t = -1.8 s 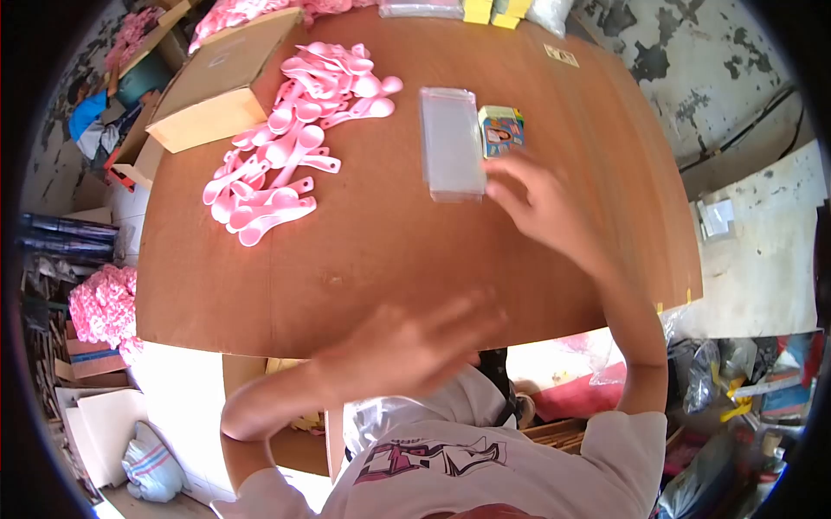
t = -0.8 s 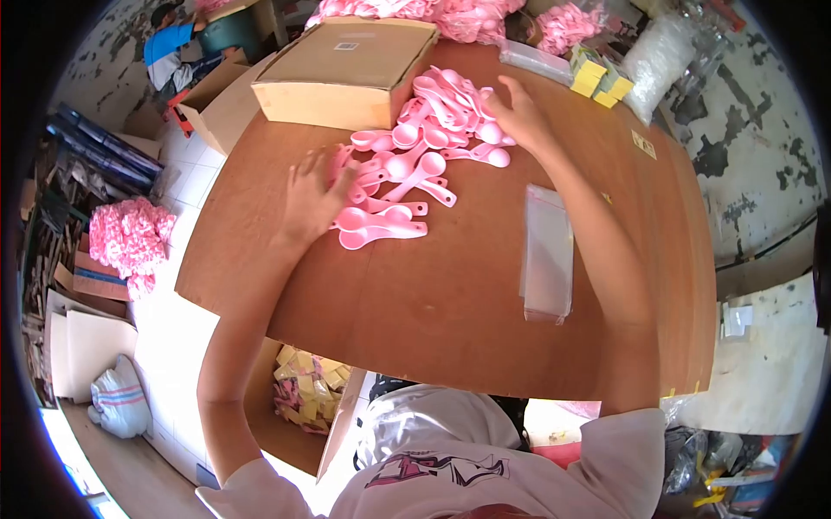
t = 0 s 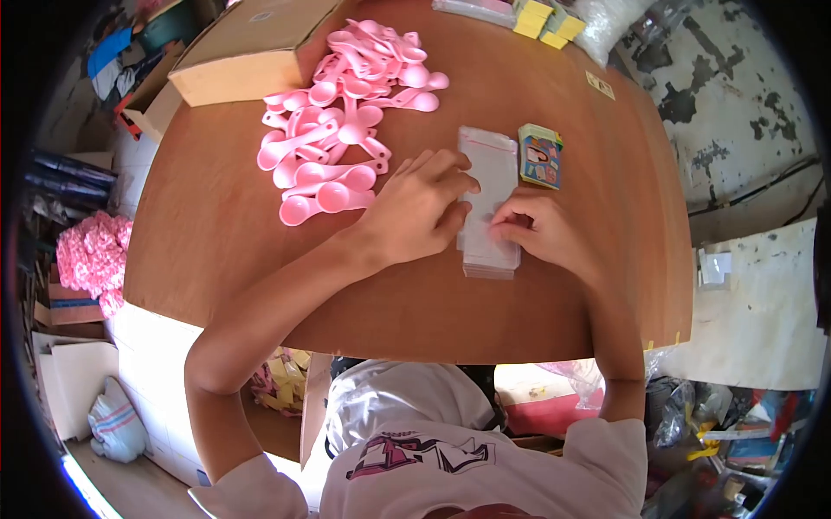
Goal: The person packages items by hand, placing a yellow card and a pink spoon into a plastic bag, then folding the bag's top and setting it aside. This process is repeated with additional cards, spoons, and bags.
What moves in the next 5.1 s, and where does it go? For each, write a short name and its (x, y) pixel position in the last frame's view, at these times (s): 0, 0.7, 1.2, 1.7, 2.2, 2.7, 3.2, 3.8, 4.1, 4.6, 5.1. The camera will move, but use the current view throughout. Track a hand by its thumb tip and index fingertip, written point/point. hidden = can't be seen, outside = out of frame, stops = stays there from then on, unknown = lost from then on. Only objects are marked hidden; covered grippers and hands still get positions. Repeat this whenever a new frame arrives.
clear plastic bag: (490, 217) (484, 231) (481, 233) (484, 233) (486, 230) (495, 212) (530, 210) (526, 233) (507, 203) (500, 199) (413, 160)
yellow card with printed front: (540, 161) (546, 158) (561, 171) (534, 185) (536, 189) (520, 198) (527, 212) (505, 249) (491, 208) (485, 203) (401, 187)
left hand: (455, 204)/(471, 186) (476, 207)/(484, 198) (478, 197)/(478, 192) (480, 204)/(483, 196) (483, 204)/(486, 194) (498, 201)/(503, 189) (551, 192)/(550, 175) (566, 221)/(584, 198) (555, 514)/(566, 503) outside (438, 162)/(436, 89)
right hand: (495, 233)/(500, 222) (551, 178)/(555, 169) (595, 177)/(595, 176) (575, 187)/(574, 186) (575, 190)/(576, 187) (558, 197)/(557, 192) (571, 201)/(572, 187) (532, 223)/(527, 213) (538, 203)/(529, 194) (535, 198)/(528, 187) (449, 174)/(459, 141)

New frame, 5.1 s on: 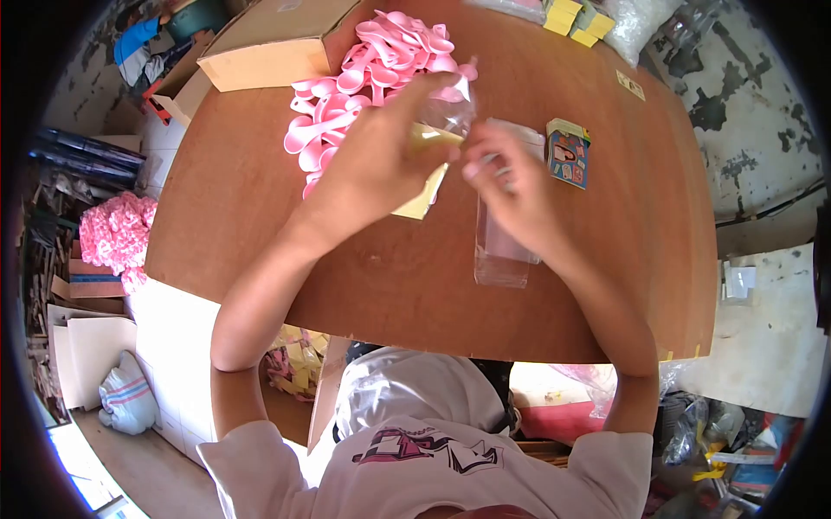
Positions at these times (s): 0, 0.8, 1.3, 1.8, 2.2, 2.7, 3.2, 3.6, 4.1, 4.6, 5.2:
clear plastic bag: (435, 145) (423, 109) (447, 149) (497, 229) (480, 219) (494, 235) (478, 242) (477, 235) (556, 168) (482, 279) (486, 290)
yellow card with printed front: (423, 173) (405, 151) (429, 188) (467, 248) (455, 238) (467, 249) (446, 266) (449, 261) (532, 178) (457, 309) (454, 319)
pink plastic spoon: (392, 196) (387, 208) (562, 141) (603, 160) (607, 152) (554, 211) (522, 214) (499, 225) (544, 163) (473, 265) (475, 276)
left hand: (459, 147)/(458, 74) (447, 125)/(422, 44) (467, 170)/(453, 89) (494, 257)/(519, 182) (486, 241)/(504, 168) (488, 270)/(519, 189) (489, 267)/(518, 185) (494, 263)/(503, 162) (485, 196)/(472, 111) (493, 224)/(511, 209) (487, 244)/(519, 218)
right hand: (471, 162)/(483, 129) (393, 218)/(403, 195) (558, 155)/(547, 161) (563, 188)/(583, 196) (634, 182)/(628, 176) (589, 201)/(588, 192) (560, 184)/(561, 172) (531, 196)/(528, 187) (590, 155)/(585, 144) (521, 210)/(524, 200) (556, 205)/(556, 212)

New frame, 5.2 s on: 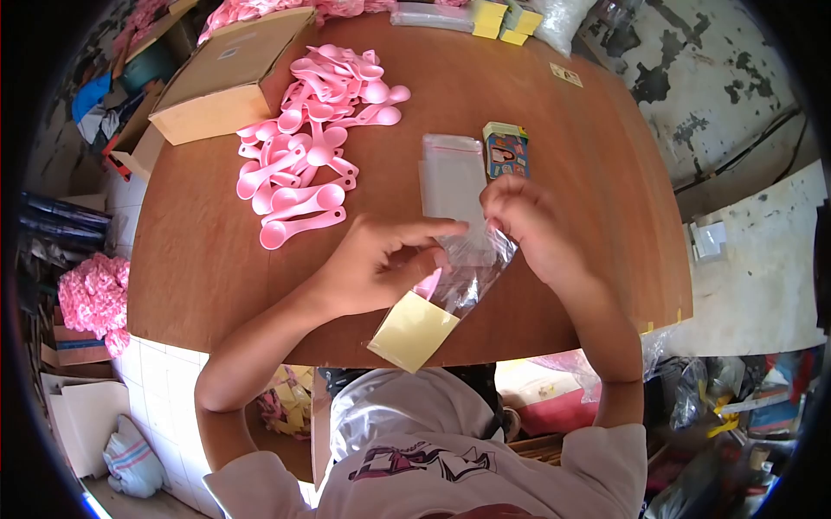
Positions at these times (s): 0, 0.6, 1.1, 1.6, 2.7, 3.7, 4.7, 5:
clear plastic bag: (439, 298) (444, 269) (448, 254) (453, 260) (451, 257) hidden hidden hidden
yellow card with printed front: (413, 331) (422, 309) (442, 287) (452, 278) (449, 272) hidden hidden hidden
pink plastic spoon: (426, 287) (422, 266) (430, 249) (435, 239) (434, 235) hidden hidden hidden
left hand: (431, 255)/(458, 225) (432, 230)/(444, 199) (430, 221)/(434, 180) (425, 220)/(439, 215) (433, 245)/(432, 221) (383, 443)/(401, 420) (432, 239)/(440, 227) (429, 237)/(438, 226)
right hand: (492, 205)/(494, 212) (628, 171)/(627, 167) (474, 229)/(462, 216) (484, 220)/(472, 216) (470, 247)/(471, 214) (466, 256)/(470, 248) (468, 235)/(470, 230) (464, 247)/(467, 233)

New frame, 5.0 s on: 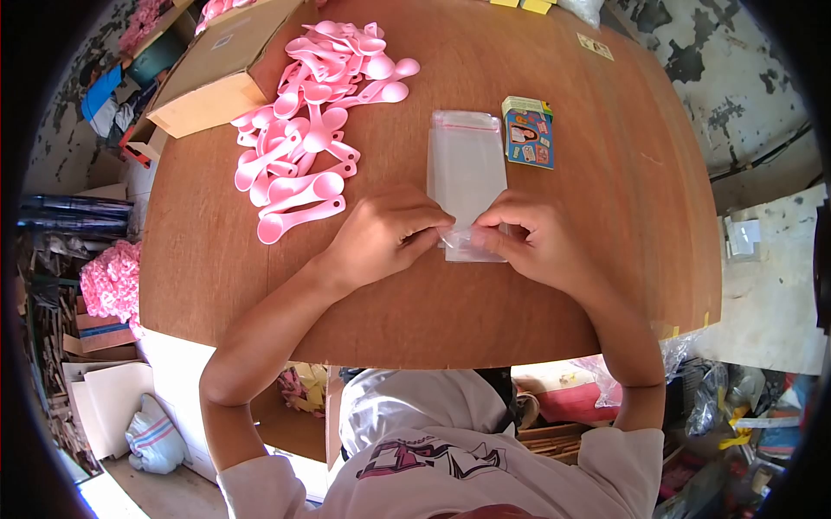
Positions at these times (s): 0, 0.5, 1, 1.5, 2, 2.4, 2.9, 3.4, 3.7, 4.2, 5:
clear plastic bag: (466, 189) (467, 189) (458, 206) (435, 220) (436, 217) (443, 224) (456, 229) (469, 232) (483, 230) (485, 236) (475, 255)
yellow card with printed front: (528, 138) (528, 138) (528, 138) (528, 136) (524, 175) (494, 191) (487, 214) (488, 211) (486, 224) (486, 235) (462, 267)
left hand: (435, 230)/(444, 219) (434, 228)/(453, 215) (445, 244)/(458, 186) (424, 186)/(433, 174) (431, 204)/(435, 162) (447, 218)/(454, 152) (464, 217)/(465, 140) (481, 216)/(482, 171) (490, 220)/(499, 178) (510, 203)/(513, 172) (524, 214)/(538, 171)
right hand: (473, 245)/(478, 226) (485, 222)/(479, 216) (491, 211)/(487, 206) (539, 162)/(540, 147) (584, 159)/(578, 152) (545, 171)/(545, 166) (530, 186)/(528, 181) (540, 192)/(535, 181) (539, 197)/(530, 185) (532, 214)/(518, 192) (513, 225)/(506, 218)

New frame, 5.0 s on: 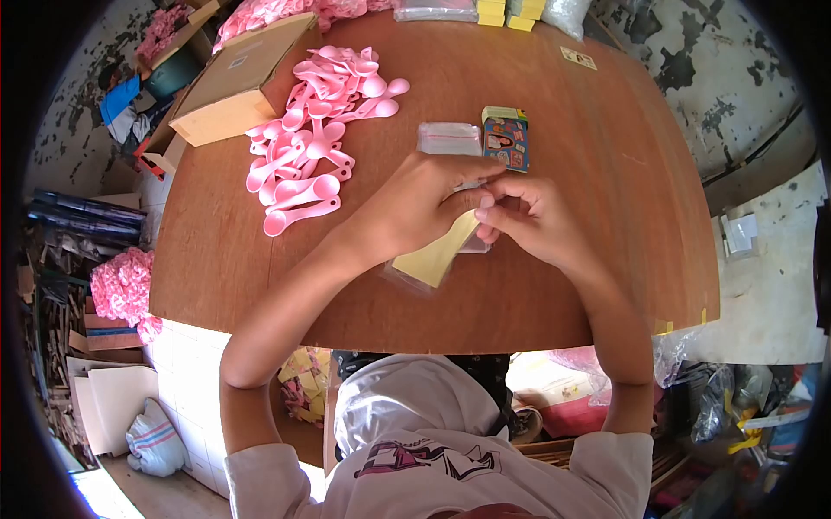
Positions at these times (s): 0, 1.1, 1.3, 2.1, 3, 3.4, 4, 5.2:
clear plastic bag: (444, 236) (397, 280) (396, 276) (397, 249) (400, 247) (400, 238) (440, 92) (416, 277)
yellow card with printed front: (434, 248) (357, 300) (356, 297) (366, 275) (376, 269) (375, 267) (422, 108) (387, 306)
pink plastic spoon: (309, 195) (304, 195) (316, 176) (444, 144) (438, 184) (424, 194) (437, 91) (435, 282)
left hand: (484, 196)/(496, 160) (410, 297)/(445, 247) (410, 294)/(445, 239) (414, 257)/(432, 205) (427, 245)/(428, 179) (424, 237)/(423, 168) (400, 203)/(360, 123) (410, 247)/(437, 204)
right hand: (479, 210)/(474, 205) (322, 175)/(320, 164) (340, 156)/(339, 152) (444, 157)/(440, 134) (443, 173)/(467, 127) (430, 185)/(446, 148) (480, 68)/(470, 57) (444, 207)/(446, 205)

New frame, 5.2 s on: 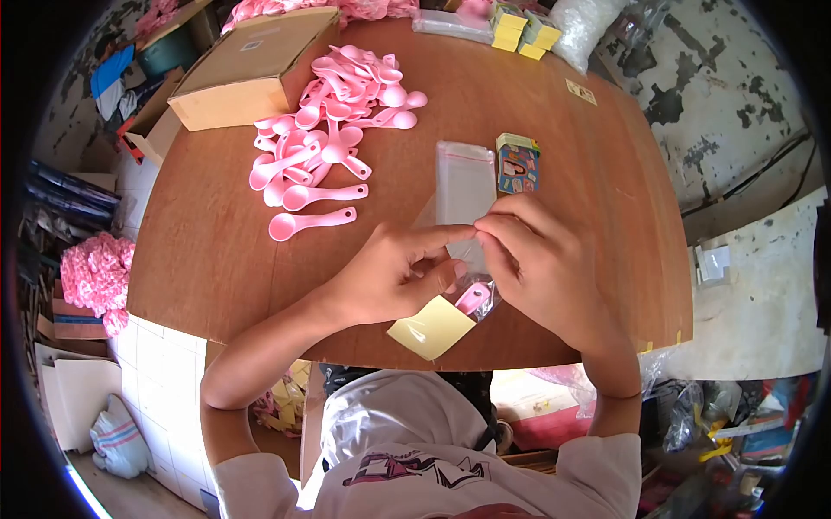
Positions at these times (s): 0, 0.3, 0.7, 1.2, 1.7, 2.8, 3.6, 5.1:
clear plastic bag: (454, 298) (447, 314) (474, 282) (477, 243) (481, 215) (457, 262) (447, 267) hidden
yellow card with printed front: (431, 327) (416, 337) (448, 319) (448, 280) (479, 229) (453, 277) (445, 277) hidden
pink plastic spoon: (467, 304) (458, 323) (472, 300) (472, 265) (492, 215) (473, 243) (466, 245) hidden
left hand: (446, 268)/(477, 229) (448, 283)/(485, 254) (449, 269)/(473, 226) (447, 233)/(453, 201) (453, 250)/(438, 180) (438, 216)/(445, 210) (418, 223)/(440, 221) (299, 414)/(303, 388)
right hand: (488, 233)/(494, 232) (499, 247)/(513, 245) (633, 224)/(630, 215) (635, 183)/(638, 178) (508, 207)/(511, 196) (494, 225)/(488, 218) (494, 240)/(481, 234) (426, 336)/(415, 295)

